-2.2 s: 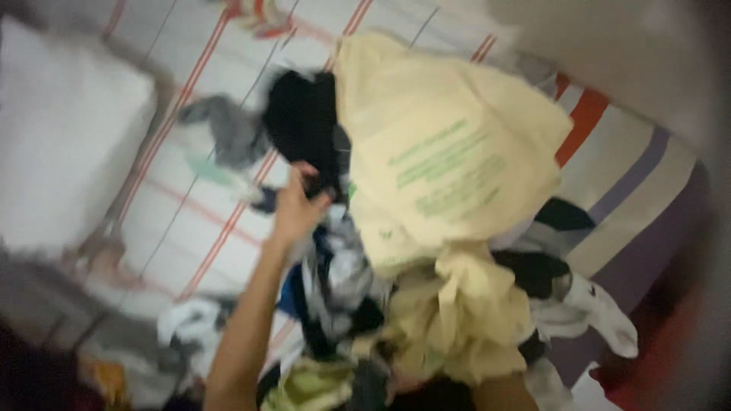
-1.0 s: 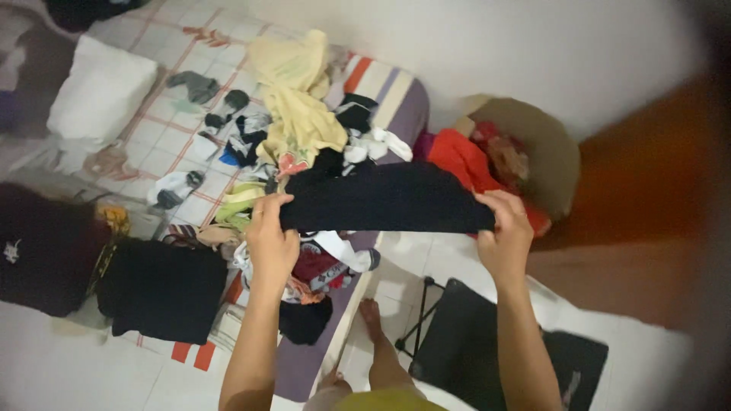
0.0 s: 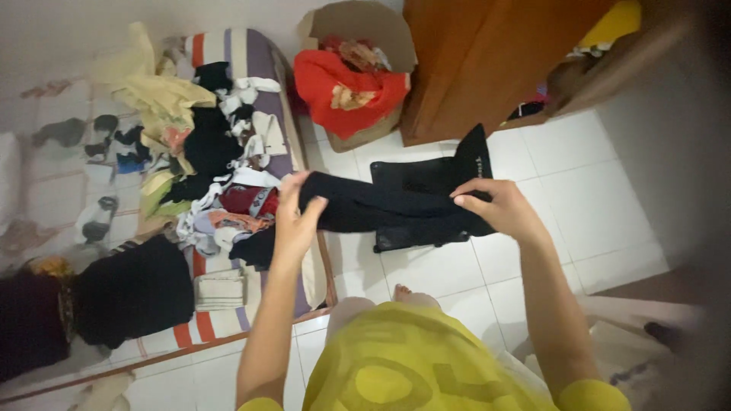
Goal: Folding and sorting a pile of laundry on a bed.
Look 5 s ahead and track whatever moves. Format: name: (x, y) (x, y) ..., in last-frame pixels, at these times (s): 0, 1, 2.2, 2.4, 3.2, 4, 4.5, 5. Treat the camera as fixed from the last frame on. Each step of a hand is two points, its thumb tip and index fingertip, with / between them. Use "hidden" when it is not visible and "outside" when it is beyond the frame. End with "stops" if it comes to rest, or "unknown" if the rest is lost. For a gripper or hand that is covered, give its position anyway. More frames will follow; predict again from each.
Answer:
black boxer briefs with small white logo: (383, 205) (411, 262) (411, 244) (395, 270) (445, 242) (360, 261) (384, 231) (391, 203)
left hand: (328, 204)/(327, 189) (463, 266)/(457, 254) (428, 264)/(422, 228) (447, 264)/(438, 236) (402, 277)/(382, 279) (359, 253)/(371, 219) (307, 270)/(294, 255) (329, 240)/(320, 229)
right hand: (458, 205)/(456, 201) (445, 277)/(445, 263) (447, 240)/(451, 196) (447, 241)/(443, 222) (502, 175)/(489, 177) (391, 256)/(384, 203) (434, 184)/(433, 180) (461, 167)/(456, 170)

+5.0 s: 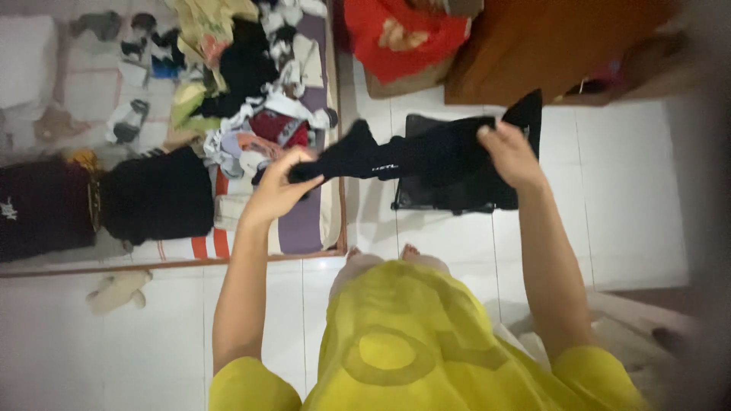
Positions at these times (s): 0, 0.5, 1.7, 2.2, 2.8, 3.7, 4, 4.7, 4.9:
black boxer briefs with small white logo: (394, 156) (376, 204) (371, 165) (399, 206) (373, 233) (285, 252) (294, 283) (246, 223) (256, 219)
maroon Columbia boxer briefs: (280, 127) (280, 127) (280, 127) (280, 127) (280, 127) (280, 127) (280, 127) (280, 127) (255, 117)
red Columbia boxer briefs with gray waistband: hidden hidden hidden hidden hidden (304, 151) (304, 151) (304, 151) (262, 146)
left hand: (321, 182)/(315, 169) (324, 192)/(330, 175) (369, 198)/(367, 172) (360, 193)/(366, 195) (335, 228)/(338, 219) (254, 276)/(243, 277) (255, 275)/(252, 270) (258, 234)/(246, 222) (265, 188)/(247, 173)
right hand: (479, 133)/(472, 135) (474, 154)/(452, 141) (386, 185)/(404, 162) (433, 190)/(427, 160) (412, 205)/(409, 206) (311, 251)/(310, 247) (311, 264)/(312, 265) (308, 150)/(304, 147) (275, 141)/(275, 135)

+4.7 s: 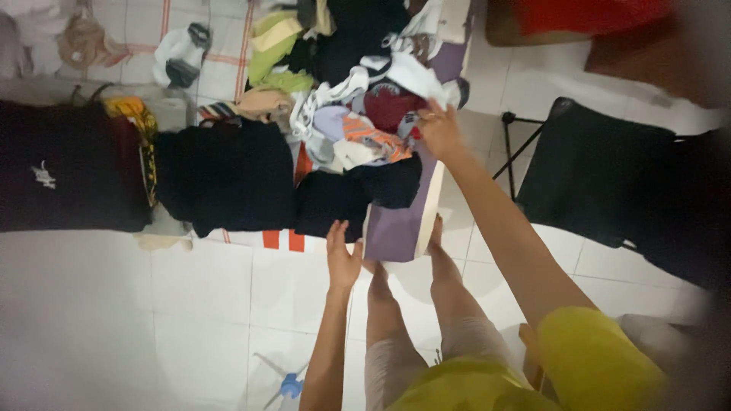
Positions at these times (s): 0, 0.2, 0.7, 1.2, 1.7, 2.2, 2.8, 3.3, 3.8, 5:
maroon Columbia boxer briefs: (394, 108) (393, 96) (475, 116) (582, 115) (592, 286) (660, 259) outside outside (713, 341) (707, 336)
red Columbia boxer briefs with gray waistband: (416, 132) (397, 143) (425, 183) (380, 149) stops
left hand: (358, 238)/(344, 221) (397, 205)/(373, 180) (397, 150)/(399, 117) (537, 186)/(527, 138) (484, 219)/(519, 191) (512, 183)/(515, 185) (516, 211)/(503, 210) (712, 368)/outside (603, 317)/(600, 295) (625, 292)/(633, 263)
right hand: (426, 130)/(421, 124) (416, 138)/(417, 127) (554, 57)/(575, 34) (643, 227)/(628, 157) outside outside outside outside outside outside

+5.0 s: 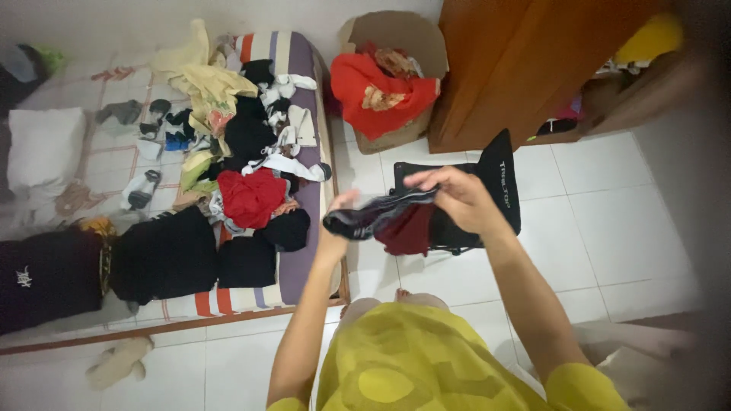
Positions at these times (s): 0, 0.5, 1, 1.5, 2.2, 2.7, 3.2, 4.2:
maroon Columbia boxer briefs: (394, 220) (397, 217) (392, 277) (321, 344) (263, 269) stops
red Columbia boxer briefs with gray waistband: (251, 196) (251, 196) (251, 196) (251, 196) (251, 196) (227, 183) (257, 210) (374, 274)
left hand: (361, 219)/(347, 195) (350, 210)/(353, 201) (347, 267)/(354, 268) (273, 326)/(274, 329) (244, 309)/(241, 291) (266, 273)/(256, 261) (272, 249)/(279, 236) (327, 239)/(349, 236)
right hand: (431, 195)/(426, 189) (451, 187)/(447, 166) (432, 249)/(425, 253) (350, 307)/(356, 300) (297, 294)/(299, 282) (271, 200)/(276, 195) (254, 230)/(299, 185) (433, 229)/(418, 220)

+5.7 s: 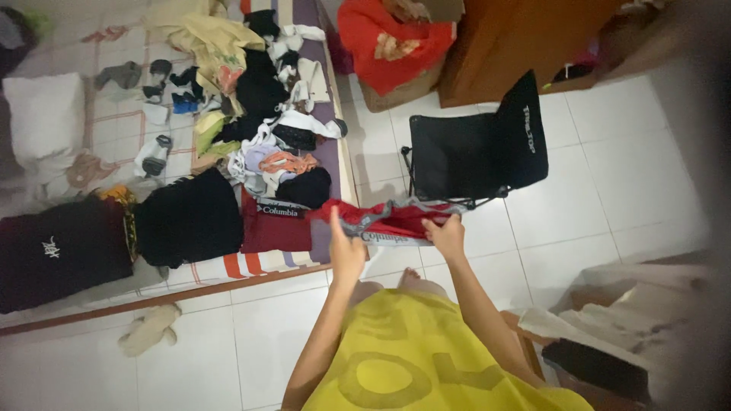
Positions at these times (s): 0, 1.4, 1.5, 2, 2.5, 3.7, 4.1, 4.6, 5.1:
red Columbia boxer briefs with gray waistband: (386, 221) (392, 173) (386, 179) (389, 156) (381, 159) (379, 217) (372, 211) (397, 236) (409, 226)
left hand: (348, 235)/(325, 207) (335, 197)/(323, 186) (333, 187)/(322, 181) (295, 148)/(291, 142) (303, 155)/(292, 150) (369, 200)/(363, 192) (357, 225)/(314, 203) (368, 239)/(354, 195) (361, 226)/(358, 202)
right hand: (430, 216)/(441, 215) (488, 136)/(490, 112) (491, 129)/(494, 109) (492, 118)/(489, 104) (496, 117)/(495, 104) (392, 195)/(397, 181) (413, 212)/(405, 200) (452, 207)/(446, 199) (462, 199)/(455, 182)

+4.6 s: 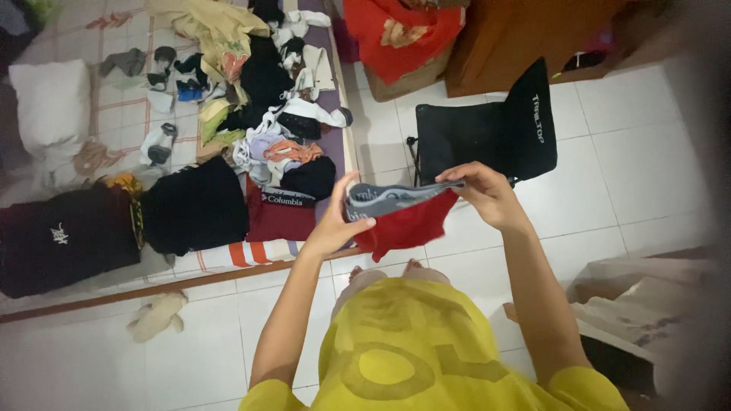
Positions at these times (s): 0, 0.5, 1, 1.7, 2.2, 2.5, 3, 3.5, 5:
red Columbia boxer briefs with gray waistband: (402, 217) (414, 206) (397, 274) (320, 294) (294, 227) (285, 211) stops
black Columbia boxer briefs with gray waistband: (310, 177) (310, 177) (310, 177) (310, 177) (310, 177) (325, 179) (354, 149) (364, 159) (383, 156)
left hand: (373, 221)/(358, 177) (365, 207)/(362, 183) (349, 261)/(356, 262) (284, 275)/(288, 285) (259, 254)/(257, 258) (300, 253)/(293, 235) (319, 214)/(307, 207) (372, 194)/(334, 157) (263, 162)/(263, 176)
right hand: (458, 187)/(451, 179) (468, 178)/(462, 161) (436, 251)/(431, 256) (359, 271)/(362, 274) (336, 258)/(339, 257) (330, 193)/(347, 169) (361, 139)/(345, 141) (385, 149)/(366, 162) (489, 86)/(494, 82)

